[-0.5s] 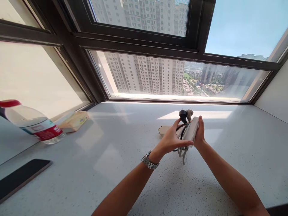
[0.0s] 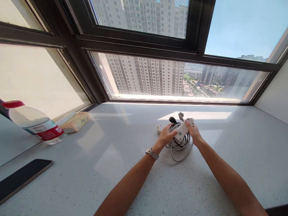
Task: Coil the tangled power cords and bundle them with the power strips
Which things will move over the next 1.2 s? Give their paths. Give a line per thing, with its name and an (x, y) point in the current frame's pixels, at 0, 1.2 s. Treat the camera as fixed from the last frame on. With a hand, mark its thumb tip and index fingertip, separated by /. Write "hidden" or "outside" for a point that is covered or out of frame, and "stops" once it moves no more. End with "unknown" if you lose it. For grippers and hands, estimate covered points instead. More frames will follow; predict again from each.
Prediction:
white power strip with coiled grey and black cords: (181, 136) (140, 117)
cream power strip: (162, 130) (128, 120)
left hand: (177, 131)/(176, 125) (158, 120)/(155, 114)
right hand: (186, 121)/(186, 124) (199, 122)/(197, 129)

